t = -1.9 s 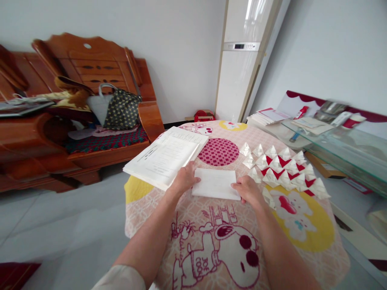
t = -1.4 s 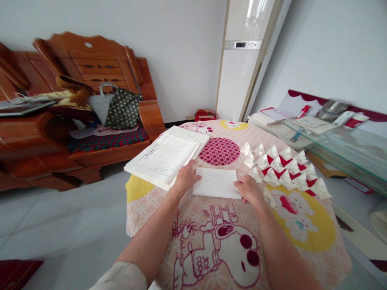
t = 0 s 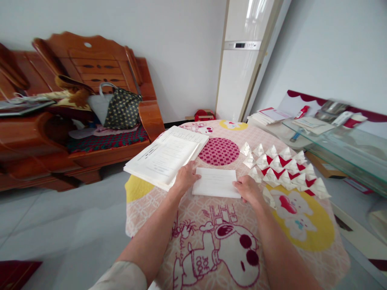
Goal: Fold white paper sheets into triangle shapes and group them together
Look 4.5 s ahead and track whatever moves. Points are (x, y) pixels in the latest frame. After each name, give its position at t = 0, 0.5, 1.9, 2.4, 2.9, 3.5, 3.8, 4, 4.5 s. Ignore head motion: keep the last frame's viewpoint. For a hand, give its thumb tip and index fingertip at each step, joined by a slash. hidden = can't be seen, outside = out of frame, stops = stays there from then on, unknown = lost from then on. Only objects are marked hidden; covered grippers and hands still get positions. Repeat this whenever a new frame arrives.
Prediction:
left hand: (198, 176)/(195, 162) (198, 176)/(195, 163) (201, 175)/(207, 174) (213, 194)/(218, 178) stops
right hand: (235, 182)/(236, 191) (235, 184)/(237, 192) (234, 183)/(236, 191) (234, 183)/(235, 191) (222, 187)/(220, 190) (224, 200)/(221, 200) (236, 201)/(236, 202) (238, 199)/(239, 200) (246, 199)/(246, 201)

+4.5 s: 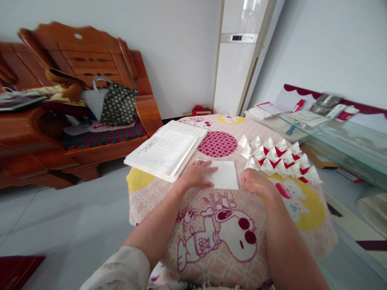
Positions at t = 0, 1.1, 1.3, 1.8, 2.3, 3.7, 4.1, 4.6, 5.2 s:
white printed paper sheet: (220, 175) (214, 174) (214, 174) (217, 169) (217, 165) (219, 166) (222, 159) (228, 160) (227, 161)
left hand: (212, 186)/(217, 169) (193, 185)/(209, 171) (195, 181)/(209, 171) (209, 184)/(217, 179) (214, 171)/(215, 172) (208, 166)/(211, 167) (193, 156)/(196, 156) (232, 176)/(231, 159) (230, 176)/(231, 161)
right hand: (243, 187)/(243, 190) (222, 186)/(221, 187) (222, 185)/(220, 186) (225, 177)/(219, 179) (223, 172)/(220, 176) (233, 165)/(231, 168) (246, 158)/(245, 159) (238, 157)/(235, 163) (237, 158)/(230, 158)

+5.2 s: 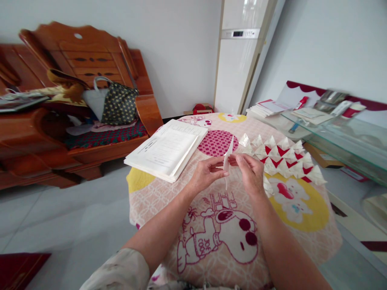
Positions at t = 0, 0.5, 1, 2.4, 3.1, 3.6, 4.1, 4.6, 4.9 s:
white printed paper sheet: (227, 160) (227, 160) (228, 159) (228, 158) (228, 156) (227, 156) (226, 156) (222, 153) (215, 151)
left hand: (230, 176)/(232, 160) (227, 168)/(230, 158) (229, 175)/(231, 159) (228, 176)/(229, 154) (228, 174)/(228, 154) (227, 172)/(227, 154) (224, 170)/(229, 155) (216, 162)/(220, 155) (215, 161)/(218, 160)
right hand: (238, 157)/(231, 158) (229, 164)/(228, 155) (228, 164)/(228, 154) (230, 163)/(227, 154) (228, 164)/(225, 155) (227, 165)/(224, 156) (227, 165)/(223, 156) (229, 165)/(220, 157) (225, 167)/(217, 156)

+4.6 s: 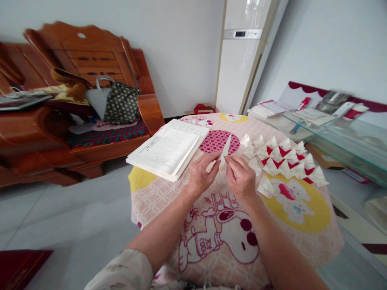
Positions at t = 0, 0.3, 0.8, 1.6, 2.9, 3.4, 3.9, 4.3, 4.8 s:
white printed paper sheet: (224, 153) (217, 151) (216, 152) (217, 153) (221, 156) (222, 195) stops
left hand: (218, 162)/(222, 155) (217, 161)/(220, 160) (217, 165)/(221, 162) (216, 163)/(220, 163) (201, 150)/(202, 152) (206, 158)/(200, 161) (216, 182)/(218, 171) stops
right hand: (231, 165)/(222, 157) (227, 167)/(219, 156) (228, 169)/(219, 156) (229, 170)/(217, 159) (242, 160)/(237, 160) (248, 162)/(247, 165) (241, 168)/(243, 175) (244, 172)/(245, 179) (244, 172)/(245, 179)

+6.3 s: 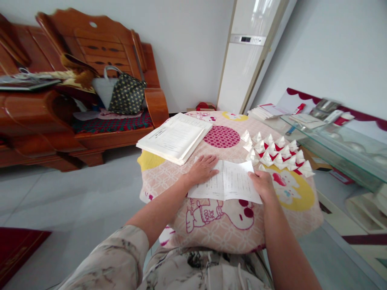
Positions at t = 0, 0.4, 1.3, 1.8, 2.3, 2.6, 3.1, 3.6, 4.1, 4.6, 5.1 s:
white printed paper sheet: (224, 180) (224, 180) (224, 180) (223, 180) (225, 180) (226, 180) (227, 180) (228, 181) (230, 182) (247, 184) (245, 184)
left hand: (218, 171)/(219, 160) (218, 171)/(219, 160) (215, 179)/(216, 167) (215, 179)/(216, 166) unknown
right hand: (249, 173)/(256, 181) (250, 176)/(257, 185) (250, 179)/(256, 188) (250, 181)/(251, 188) (250, 182)/(250, 189) (251, 186)/(251, 191) (252, 189)/(252, 196) (253, 191)/(253, 197) (255, 193)/(256, 199) stops

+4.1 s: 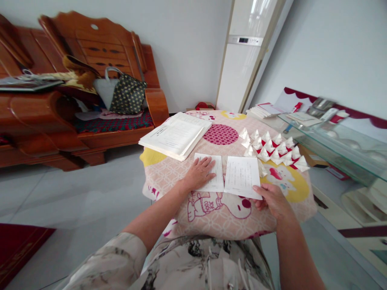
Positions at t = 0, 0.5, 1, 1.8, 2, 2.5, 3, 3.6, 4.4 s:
white printed paper sheet: (229, 176) (245, 178) (243, 178) (242, 179) (234, 175) (229, 169) (227, 167) (224, 172) (223, 173)
white half sheet with printed heading: hidden (210, 174) (208, 174) (190, 140) (186, 141) stops
left hand: (214, 174)/(215, 163) (208, 167)/(203, 159) (199, 167)/(201, 153) (185, 134)/(183, 124) (204, 138)/(207, 128) (227, 189)/(236, 167) (220, 176)/(217, 181) (215, 170)/(216, 164) (208, 169)/(206, 151)
right hand: (252, 187)/(254, 192) (254, 187)/(253, 190) (253, 186)/(252, 191) (250, 187)/(247, 192) (240, 180)/(237, 181) (235, 177)/(234, 178) (245, 165)/(242, 171) (234, 173)/(238, 177) (234, 171)/(240, 178)

